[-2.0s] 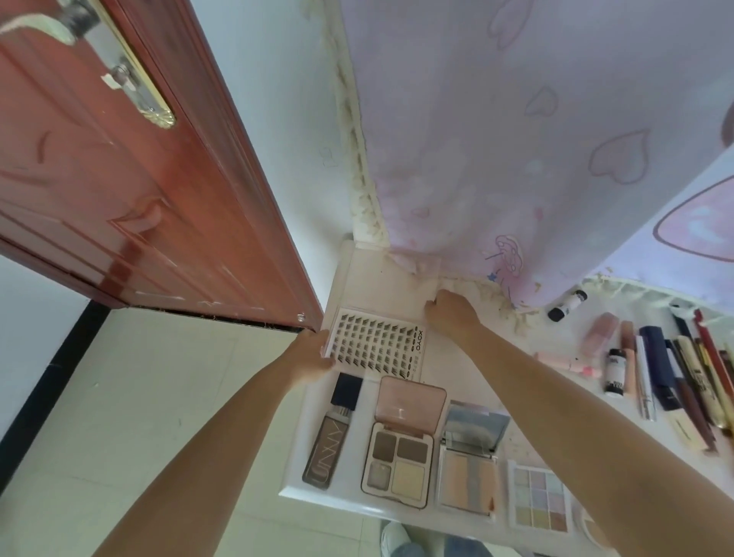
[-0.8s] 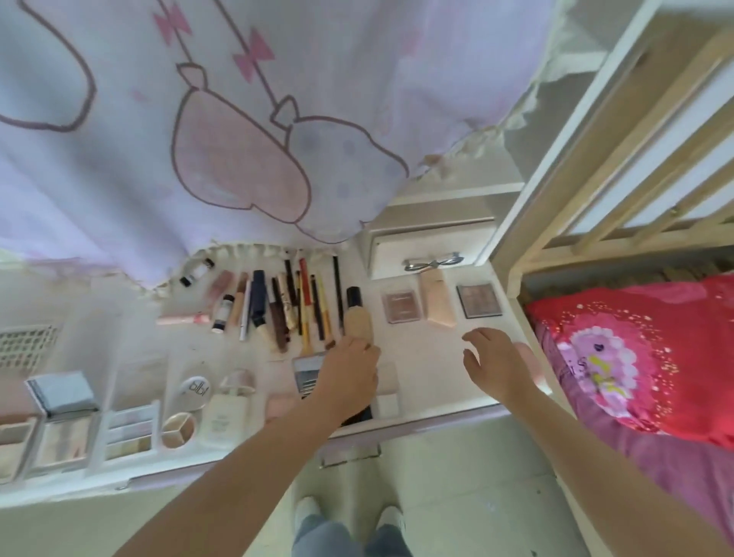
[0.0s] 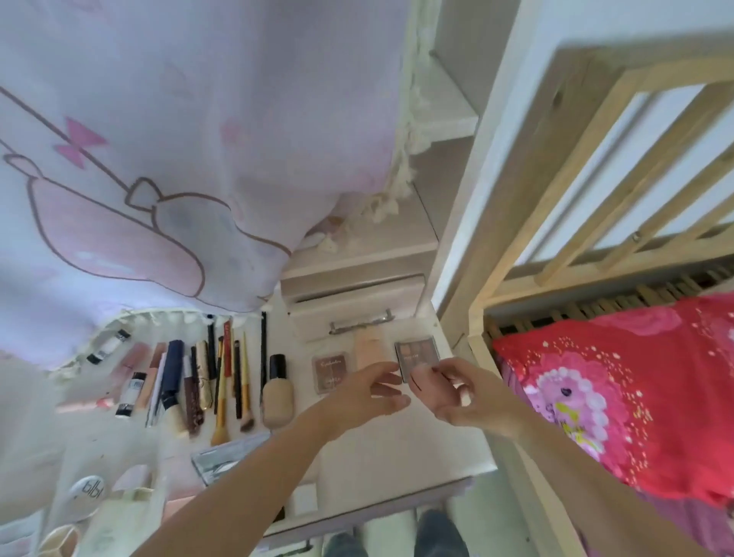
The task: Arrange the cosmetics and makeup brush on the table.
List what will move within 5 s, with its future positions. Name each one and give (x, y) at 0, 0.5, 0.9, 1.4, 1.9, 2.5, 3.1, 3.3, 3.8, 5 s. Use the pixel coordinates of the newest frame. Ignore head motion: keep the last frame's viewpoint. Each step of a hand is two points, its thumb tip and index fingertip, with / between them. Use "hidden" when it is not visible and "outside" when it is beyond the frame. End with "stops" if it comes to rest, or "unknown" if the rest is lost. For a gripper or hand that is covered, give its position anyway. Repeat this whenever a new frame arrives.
pink round cushion compact: (432, 388) (435, 358) (423, 319) (425, 322) (415, 327) (401, 369) (358, 454) (353, 457) (354, 455) (363, 456)
dark nine-pan eyeshadow palette: (417, 355) (417, 355) (417, 355) (417, 355) (417, 355) (417, 355) (417, 355) (417, 355) (417, 355) (442, 255)
left hand: (407, 402)/(403, 365) (421, 378)/(395, 324) (370, 333)/(385, 322) (405, 346)/(362, 307) (380, 347)/(352, 305) (373, 403)/(357, 351) (342, 492)/(334, 477) (338, 495)/(329, 481) (336, 484)/(321, 462) (421, 300)/(425, 239)
right hand: (430, 419)/(422, 371) (440, 384)/(413, 333) (430, 317)/(416, 295) (412, 340)/(399, 312) (433, 342)/(366, 307) (383, 313)/(364, 329) (349, 392)/(367, 416) (348, 398)/(361, 420) (373, 371)/(380, 376) (470, 284)/(434, 250)

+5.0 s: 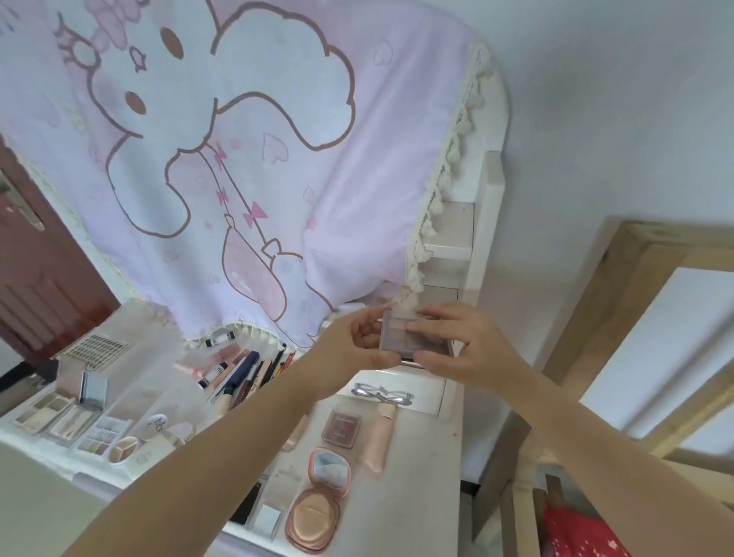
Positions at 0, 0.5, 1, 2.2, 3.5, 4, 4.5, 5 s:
dark nine-pan eyeshadow palette: (411, 336) (399, 354) (398, 432) (370, 544) stops
peach cosmetic tube: (377, 438) (377, 438) (377, 438) (377, 438) (481, 479) (438, 360) (372, 328) (375, 350)
left hand: (388, 367)/(400, 320) (377, 385)/(387, 329) (361, 452)/(375, 410) outside/(344, 541) (462, 475)/(464, 449) (431, 356)/(448, 354) (366, 324)/(378, 308) (369, 345)/(377, 327)
right hand: (411, 360)/(403, 330) (398, 322)/(385, 324) (437, 338)/(423, 388) (396, 476)/(397, 493) (483, 483)/(481, 484) (456, 328)/(461, 344) (409, 300)/(390, 275) (414, 315)/(398, 306)

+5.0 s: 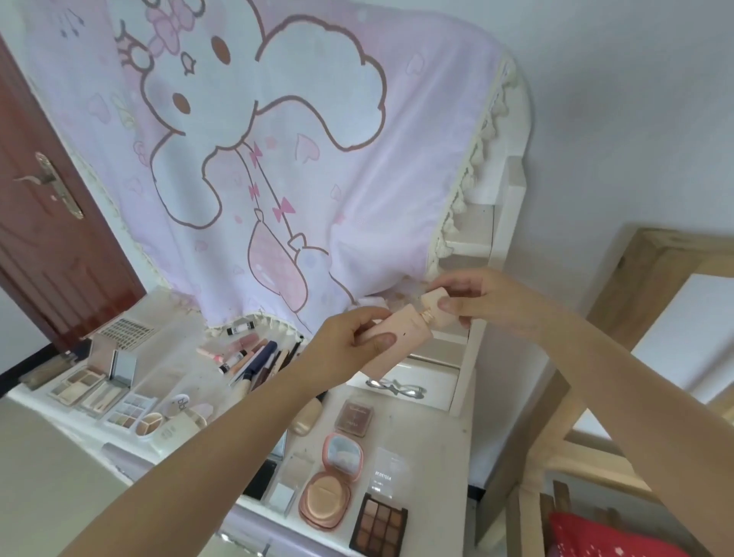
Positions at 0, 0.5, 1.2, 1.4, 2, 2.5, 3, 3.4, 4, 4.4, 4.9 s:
peach cosmetic tube: (398, 336) (414, 460) (428, 543) (432, 542) (434, 538) (422, 547) stops
small four-pan eyeshadow palette: (354, 418) (354, 418) (354, 418) (354, 418) (354, 418) (354, 418) (356, 420) (380, 410) (411, 432) (437, 440) (434, 462)
left hand: (392, 333)/(400, 315) (409, 460)/(409, 443) (418, 553)/(409, 540) outside/(407, 549) outside/(415, 517) (332, 486)/(326, 470) (295, 473)/(288, 456) (373, 428)/(375, 394) (393, 456)/(402, 409) (424, 455)/(432, 426) (420, 454)/(420, 450)
right hand: (435, 307)/(421, 296) (435, 428)/(425, 422) (439, 493)/(433, 490) (441, 492)/(436, 488) (445, 492)/(440, 491) (373, 428)/(368, 416) (355, 436)/(354, 420) (376, 430)/(363, 406) (418, 425)/(402, 403) (461, 396)/(451, 410) (452, 413)/(447, 429)

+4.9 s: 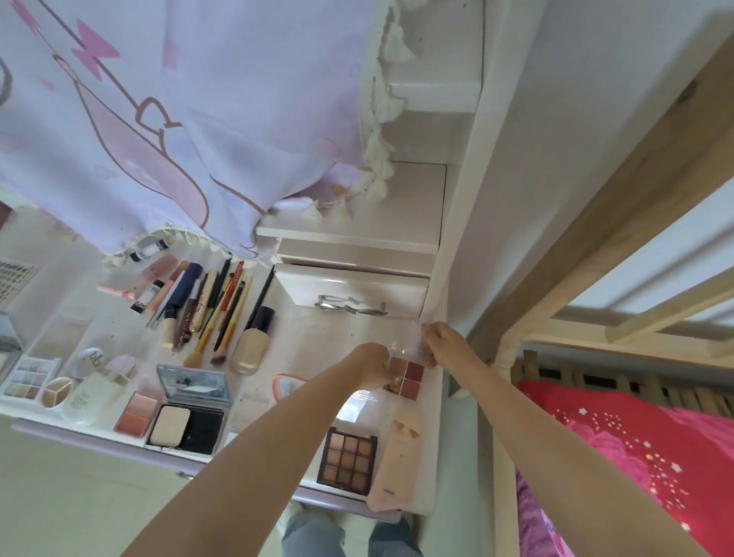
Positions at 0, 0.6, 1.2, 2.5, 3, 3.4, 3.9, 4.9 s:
beige foundation bottle with black cap: (251, 345) (251, 345) (261, 333) outside (125, 252) (139, 254) (180, 271) (161, 282)
left hand: (387, 372)/(387, 372) (309, 334)/(308, 320) (260, 357)/(251, 344) outside (135, 284)/(147, 238) (145, 241)/(161, 222) (199, 290)/(204, 259) (191, 297)/(207, 277)
right hand: (422, 323)/(417, 339) (399, 341)/(399, 331) (300, 329)/(302, 325) outside (184, 197)/(163, 229) (159, 211)/(171, 233) (216, 231)/(212, 256) (214, 273)/(188, 260)

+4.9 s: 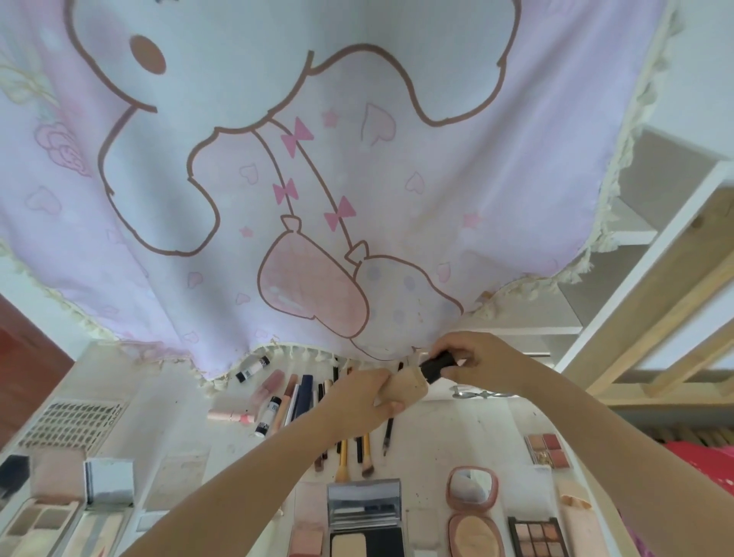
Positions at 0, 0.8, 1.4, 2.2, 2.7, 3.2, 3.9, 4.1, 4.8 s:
beige foundation bottle with black cap: (409, 382) (485, 396) (508, 405) (503, 402) stops
long black makeup pencil: (389, 430) (389, 430) (389, 430) (389, 430) (394, 396) (335, 373) (244, 449) (258, 460) (323, 439)
left hand: (403, 397)/(398, 378) (474, 417)/(462, 401) (499, 426)/(491, 415) (368, 428)/(363, 421) (296, 440)/(300, 425) (321, 392)/(320, 391) (302, 464)/(291, 457) (330, 446)/(307, 462) (345, 439)/(353, 422)
right hand: (438, 369)/(428, 361) (540, 382)/(510, 380) (520, 405)/(497, 393) (430, 418)/(414, 410) (391, 423)/(384, 422) (347, 360)/(349, 353) (319, 422)/(329, 440) (339, 434)/(346, 448) (399, 429)/(402, 448)

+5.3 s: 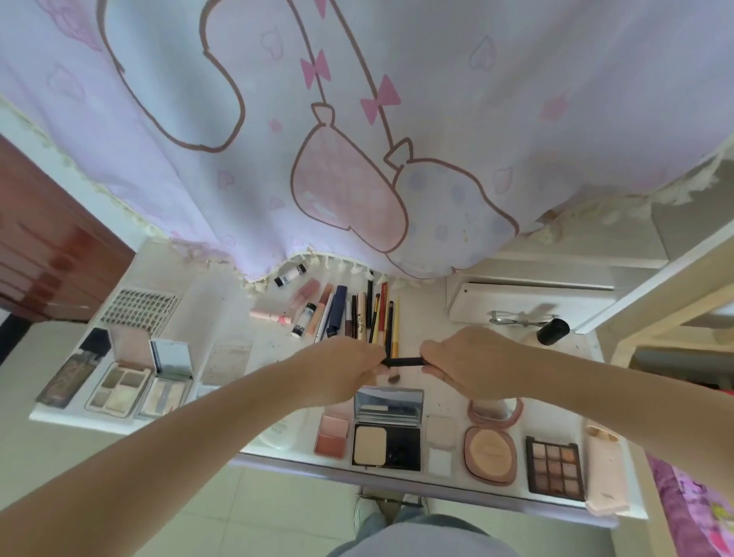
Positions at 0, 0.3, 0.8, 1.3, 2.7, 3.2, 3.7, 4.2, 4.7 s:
long black makeup pencil: (398, 362) (371, 353) (381, 360) (399, 353) (400, 331) stops
small yellow-handled makeup brush: (395, 339) (395, 339) (395, 339) (395, 339) (395, 339) (395, 339) (395, 343) (409, 315) (412, 322)
left hand: (380, 364)/(370, 368) (369, 353)/(358, 360) (375, 362)/(365, 366) (384, 359)/(378, 366) (369, 338)/(370, 342) (345, 336)/(345, 341) (323, 325)/(323, 328) (326, 321)/(326, 322) (318, 330)/(320, 333)
right hand: (415, 363)/(424, 360) (435, 340)/(441, 341) (424, 350)/(419, 355) (416, 343)/(400, 334) (424, 296)/(414, 299) (422, 335)/(418, 333) (394, 346)/(399, 340) (406, 330)/(410, 326) (421, 315)/(410, 305)

